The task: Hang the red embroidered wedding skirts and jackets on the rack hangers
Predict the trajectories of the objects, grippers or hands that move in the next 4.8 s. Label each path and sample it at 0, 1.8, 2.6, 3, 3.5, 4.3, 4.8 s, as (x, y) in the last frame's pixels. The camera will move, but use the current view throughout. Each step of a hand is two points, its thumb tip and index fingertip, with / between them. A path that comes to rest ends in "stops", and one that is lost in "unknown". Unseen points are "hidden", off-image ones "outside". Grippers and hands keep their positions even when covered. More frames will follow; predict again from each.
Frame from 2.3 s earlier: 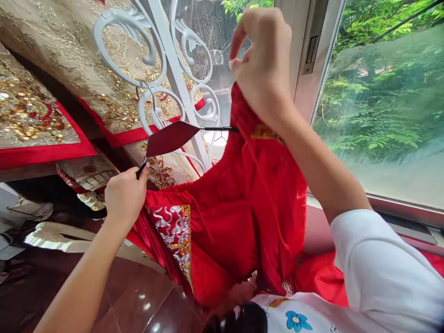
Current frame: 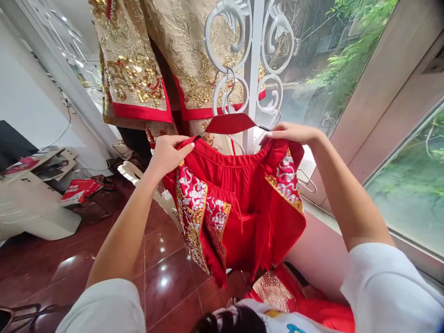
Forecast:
red embroidered skirt: (236, 199) (230, 195) (211, 192) (218, 187) (218, 190) (211, 184) (218, 192)
red-brown clip hanger: (231, 123) (229, 124) (219, 124) (225, 125) (225, 125) (220, 124) (225, 125)
left hand: (193, 145)/(194, 144) (191, 138)/(188, 151) (273, 133)/(267, 136) (281, 135)/(277, 124) (272, 134)/(283, 134) (267, 136)/(281, 135) (209, 117)/(205, 104)
right hand: (264, 136)/(267, 141) (280, 135)/(267, 130) (274, 143)/(271, 149) (301, 108)/(300, 124) (305, 156)/(298, 142) (305, 175)/(293, 158) (265, 147)/(270, 132)

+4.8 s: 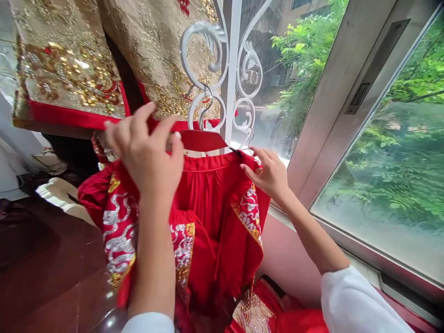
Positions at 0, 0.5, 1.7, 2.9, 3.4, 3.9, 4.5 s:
red embroidered skirt: (194, 217) (203, 219) (211, 205) (193, 207) (184, 199) (186, 201) (186, 196)
left hand: (184, 133)/(179, 118) (155, 166)/(158, 158) (210, 240)/(198, 233) (196, 241)/(195, 230) (203, 252)/(200, 243) (212, 257)/(209, 251) (235, 261)/(234, 265)
right hand: (244, 165)/(248, 150) (249, 149)/(246, 153) (257, 163)/(244, 152) (241, 210)/(237, 212) (257, 245)/(245, 250) (231, 217)/(234, 222) (225, 255)/(227, 262)

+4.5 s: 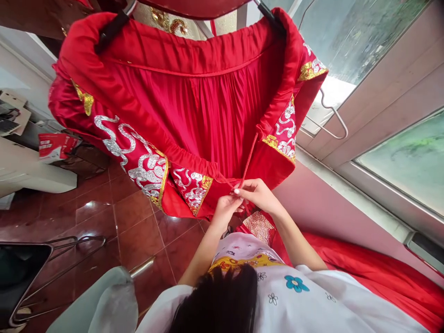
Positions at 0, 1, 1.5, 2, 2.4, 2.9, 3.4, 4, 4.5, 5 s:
red embroidered skirt: (191, 125) (197, 123) (197, 123) (201, 131) (202, 137) (205, 140) (204, 139) (203, 138) (201, 137) (200, 137)
left hand: (246, 197)/(245, 199) (232, 179)/(238, 180) (233, 204)/(233, 213) unknown
right hand: (235, 192)/(236, 197) (235, 212)/(239, 213) (232, 215)/(238, 218) (295, 164)/(294, 157) (274, 178)/(276, 186) (254, 161)/(245, 162) (238, 174)/(231, 172) (266, 168)/(253, 165) (239, 206)/(226, 167) (251, 190)/(244, 190)

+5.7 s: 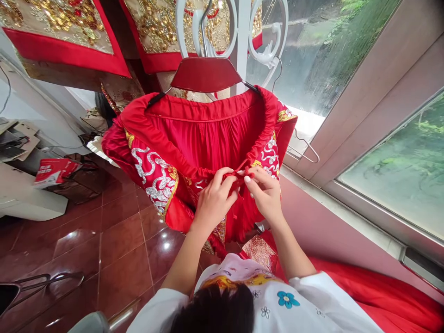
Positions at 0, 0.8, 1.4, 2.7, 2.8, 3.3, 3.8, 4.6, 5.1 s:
red embroidered skirt: (205, 162) (204, 164) (204, 164) (210, 165) (210, 164) (208, 166) (211, 173) (214, 174) (219, 174)
left hand: (234, 188)/(237, 181) (232, 189)/(234, 192) (231, 191)/(236, 188) (235, 179)/(238, 179) (237, 179)/(239, 177) (233, 175)/(230, 176) (210, 169)/(210, 175) (216, 171)/(215, 167) (212, 175)/(207, 173)
right hand: (246, 177)/(240, 182) (238, 198)/(235, 197) (242, 197)/(234, 194) (237, 184)/(231, 186) (239, 184)/(232, 186) (242, 183)/(233, 180) (259, 164)/(253, 160) (252, 169)/(250, 174) (256, 173)/(252, 174)

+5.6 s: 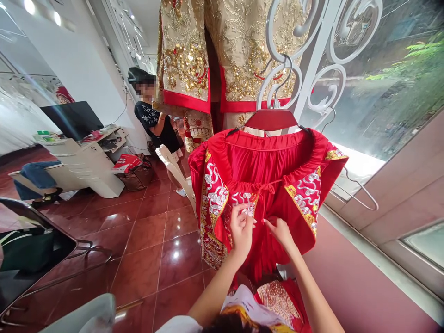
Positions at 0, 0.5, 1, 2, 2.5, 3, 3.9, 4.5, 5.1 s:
red embroidered skirt: (260, 194) (259, 191) (261, 191) (264, 192) (264, 192) (261, 195) (253, 191) (247, 188) (243, 184)
left hand: (251, 214)/(247, 209) (264, 235)/(262, 232) (263, 240)/(265, 237) (261, 236)/(264, 236) (261, 233)/(264, 235) (275, 242)/(273, 247) (272, 219)/(268, 222) (262, 235)/(261, 242) (271, 240)/(269, 236)
right hand: (263, 220)/(265, 223) (270, 209)/(271, 216) (269, 211)/(270, 217) (264, 229)/(264, 235) (266, 223)/(264, 227) (276, 205)/(275, 208) (280, 196)/(280, 203) (281, 198)/(282, 210) (283, 187)/(285, 192)

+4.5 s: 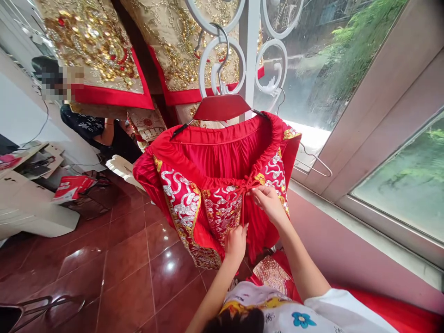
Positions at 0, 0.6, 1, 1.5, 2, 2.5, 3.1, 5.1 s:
red embroidered skirt: (219, 185) (213, 183) (218, 185) (225, 185) (222, 188) (219, 185) (219, 186) (232, 194)
left hand: (244, 226)/(245, 233) (252, 230)/(250, 226) (245, 183)/(248, 186) (232, 214)/(228, 225) (238, 250)/(238, 267) (253, 241)/(251, 225) (262, 195)/(263, 187) unknown
right hand: (251, 189)/(255, 200) (252, 176)/(255, 181) (252, 179)/(251, 182) (265, 200)/(270, 206) (269, 209)/(276, 221) (246, 224)/(246, 224) (250, 228)/(250, 227) (314, 142)/(319, 148)

